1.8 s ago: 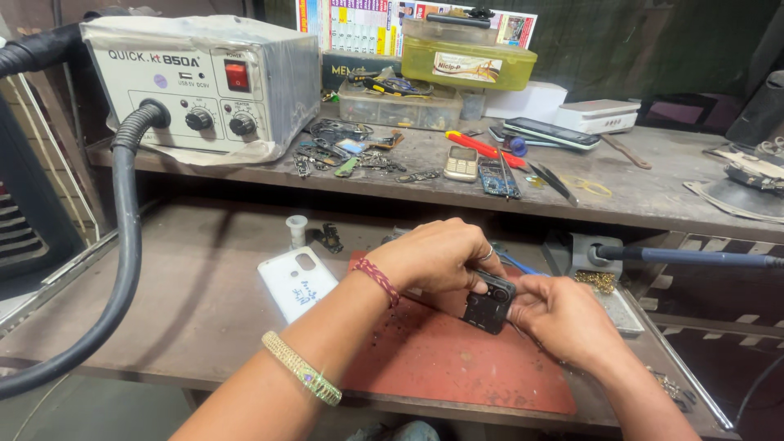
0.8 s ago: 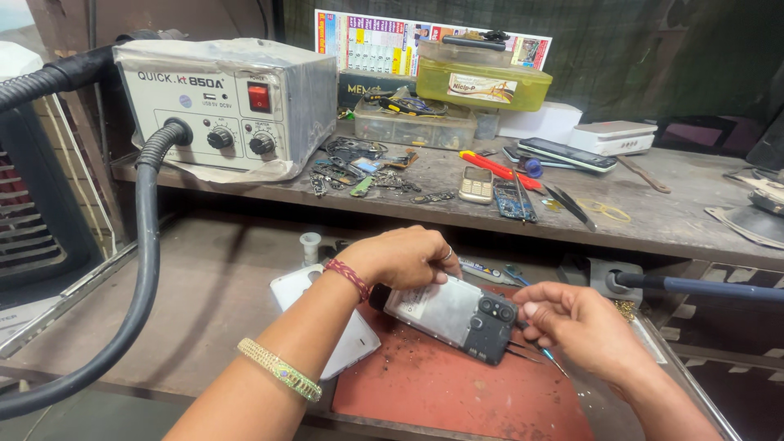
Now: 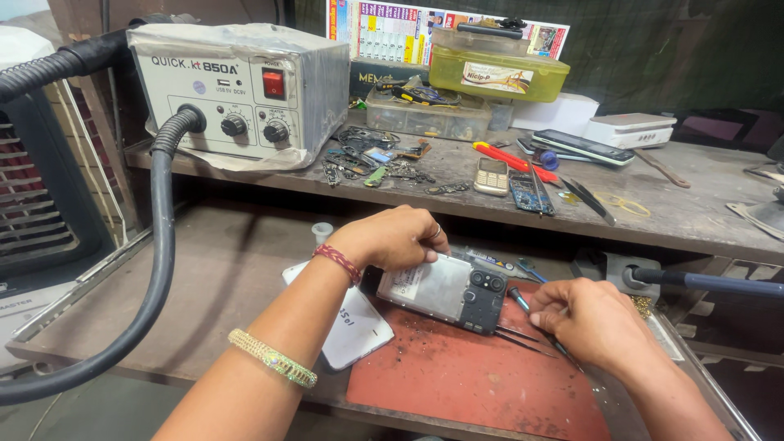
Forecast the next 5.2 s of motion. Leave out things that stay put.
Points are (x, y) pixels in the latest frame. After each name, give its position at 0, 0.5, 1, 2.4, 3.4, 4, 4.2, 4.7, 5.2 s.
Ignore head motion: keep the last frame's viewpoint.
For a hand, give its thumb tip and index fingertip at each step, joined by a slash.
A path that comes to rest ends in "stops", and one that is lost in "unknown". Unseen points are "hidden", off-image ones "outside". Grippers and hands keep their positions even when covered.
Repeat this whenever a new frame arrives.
black smartphone with back cover removed: (439, 289) (466, 301) (477, 314) (472, 328) (472, 355) stops
black and teal precision screwdriver: (539, 323) (550, 286) (545, 258) (525, 277) (521, 293) stops
thin black tweezers: (507, 334) (507, 334) hidden hidden (497, 312) (497, 305) (496, 302) (496, 297) (490, 293)
left hand: (431, 260)/(444, 253) (453, 275)/(468, 263) (469, 287)/(481, 279) (461, 297)/(477, 293) (470, 317)/(493, 317) (497, 321)/(492, 299) (497, 317)/(497, 302) (495, 289)/(501, 282) (518, 258)/(529, 258)
right hand: (531, 316)/(537, 305) (557, 300)/(567, 290) (541, 272)/(546, 257) (520, 289)/(523, 279) (516, 305)/(522, 297) (513, 304)/(517, 295) (513, 304)/(516, 294) (511, 308)/(520, 301) (509, 312)/(515, 303)

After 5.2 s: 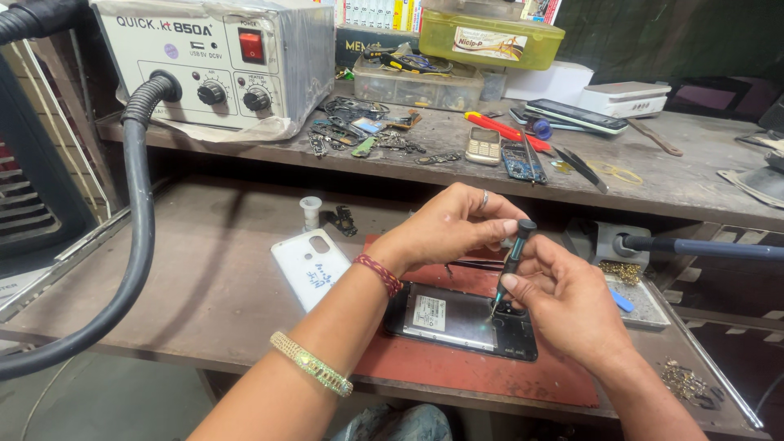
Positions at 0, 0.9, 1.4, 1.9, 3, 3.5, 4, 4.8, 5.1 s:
black and teal precision screwdriver: (511, 266) (515, 266) (515, 266) (503, 272) (514, 272) (521, 272) (506, 268) (523, 274) (528, 273)
left hand: (512, 226)/(524, 226) (516, 241)/(531, 228) (515, 245)/(527, 230) (512, 276)/(489, 258) (521, 276)/(512, 252) (538, 269)/(540, 250) (534, 294)/(498, 267) (544, 289)/(514, 261) (523, 255)/(538, 249)
right hand: (503, 280)/(509, 271) (510, 279)/(511, 272) (512, 279)/(512, 272) (503, 295)/(496, 273) (506, 300)/(501, 291) (512, 298)/(500, 290) (496, 302)/(494, 294) (506, 305)/(514, 307) (518, 299)/(503, 284)

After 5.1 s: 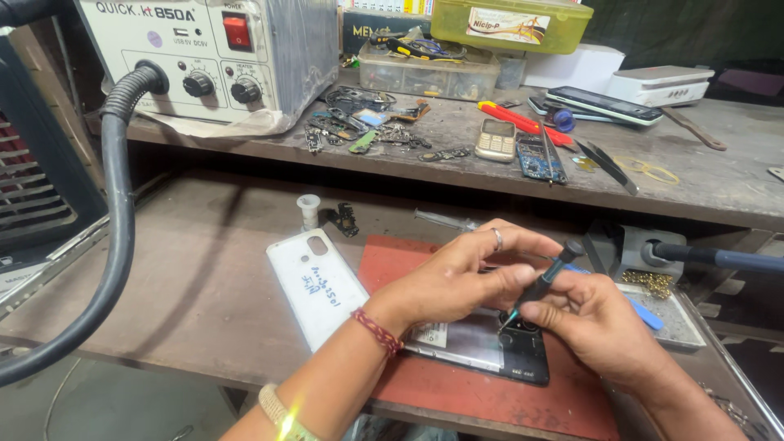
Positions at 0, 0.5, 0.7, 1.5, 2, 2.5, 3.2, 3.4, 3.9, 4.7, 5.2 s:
left hand: (533, 271)/(551, 263) (551, 298)/(533, 275) (558, 311)/(523, 275) (558, 300)/(535, 269) (541, 277)/(569, 269) (553, 298)/(516, 268) (537, 297)/(544, 290) (548, 315)/(512, 279) (557, 297)/(521, 263) (565, 315)/(503, 271) (539, 294)/(552, 293)
right hand: (528, 313)/(512, 295) (527, 324)/(522, 323) (517, 312)/(537, 326) (513, 315)/(533, 330) (516, 311)/(502, 304) (512, 314)/(525, 313) (524, 314)/(514, 318) (513, 321)/(538, 322) (518, 312)/(511, 310) (516, 314)/(517, 317) (520, 314)/(505, 310)

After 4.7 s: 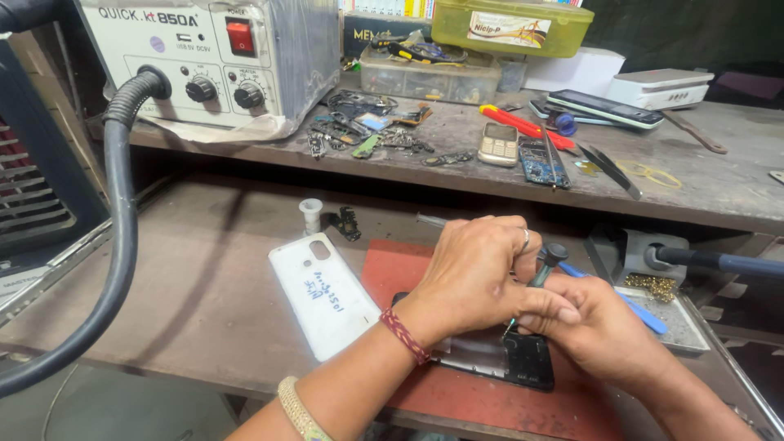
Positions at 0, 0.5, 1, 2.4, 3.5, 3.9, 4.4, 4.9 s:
black and teal precision screwdriver: (534, 288) (532, 294) (532, 284) (543, 276) (551, 289) (540, 300) (534, 292) (527, 294)
left hand: (573, 322)/(511, 277) (547, 300)/(560, 300) (555, 313)/(500, 285) (556, 278)/(547, 252) (554, 282)/(567, 261) (542, 290)/(572, 274) (540, 290)/(547, 269) (547, 277)/(565, 271)
right hand: (522, 320)/(524, 323) (527, 320)/(512, 316) (525, 319)/(528, 317) (512, 310)/(520, 306) (536, 316)/(518, 305) (530, 324)/(521, 323) (517, 316)/(507, 306) (523, 310)/(505, 310)

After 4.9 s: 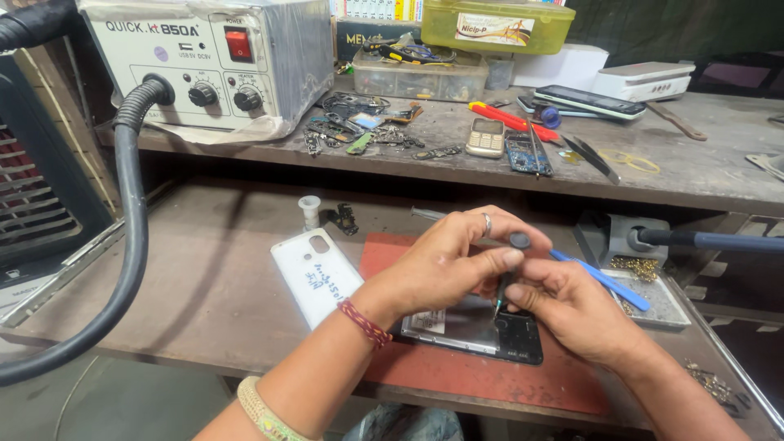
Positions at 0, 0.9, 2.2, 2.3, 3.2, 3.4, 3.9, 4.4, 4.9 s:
black and teal precision screwdriver: (507, 277) (491, 281) (512, 275) (512, 281) (505, 275) (500, 271) (500, 275) (506, 270) (512, 275)
left hand: (522, 257)/(538, 251) (516, 281)/(518, 265) (525, 265)/(537, 251) (531, 279)/(530, 263) (516, 270)/(537, 258) (513, 270)/(496, 258) (538, 291)/(474, 263) (518, 264)/(498, 252) (538, 278)/(503, 257)
right hand: (506, 294)/(491, 295) (495, 298)/(487, 239) (512, 299)/(495, 285) (513, 296)/(500, 288) (503, 302)/(491, 299) (508, 298)/(493, 294) (507, 302)/(509, 301) (505, 300)/(488, 285) (497, 299)/(503, 300)

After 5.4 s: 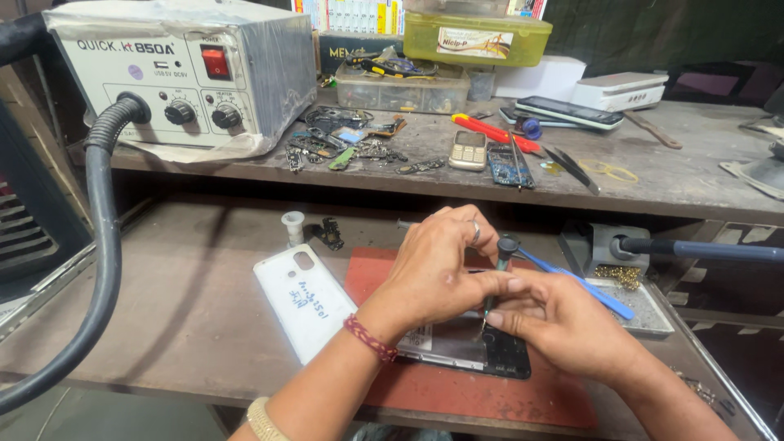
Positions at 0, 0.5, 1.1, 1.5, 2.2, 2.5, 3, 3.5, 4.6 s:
left hand: (515, 287)/(482, 266) (510, 264)/(510, 256) (511, 271)/(478, 257) (521, 288)/(471, 267) (511, 276)/(494, 255) (522, 288)/(488, 265) (502, 286)/(528, 283) (513, 293)/(475, 274) (499, 294)/(482, 268)
right hand: (495, 318)/(479, 300) (490, 314)/(484, 301) (483, 309)/(485, 293) (487, 314)/(478, 306) (495, 316)/(476, 294) (494, 312)/(496, 310) (491, 306)/(467, 271) (500, 314)/(479, 302) (499, 303)/(490, 310)

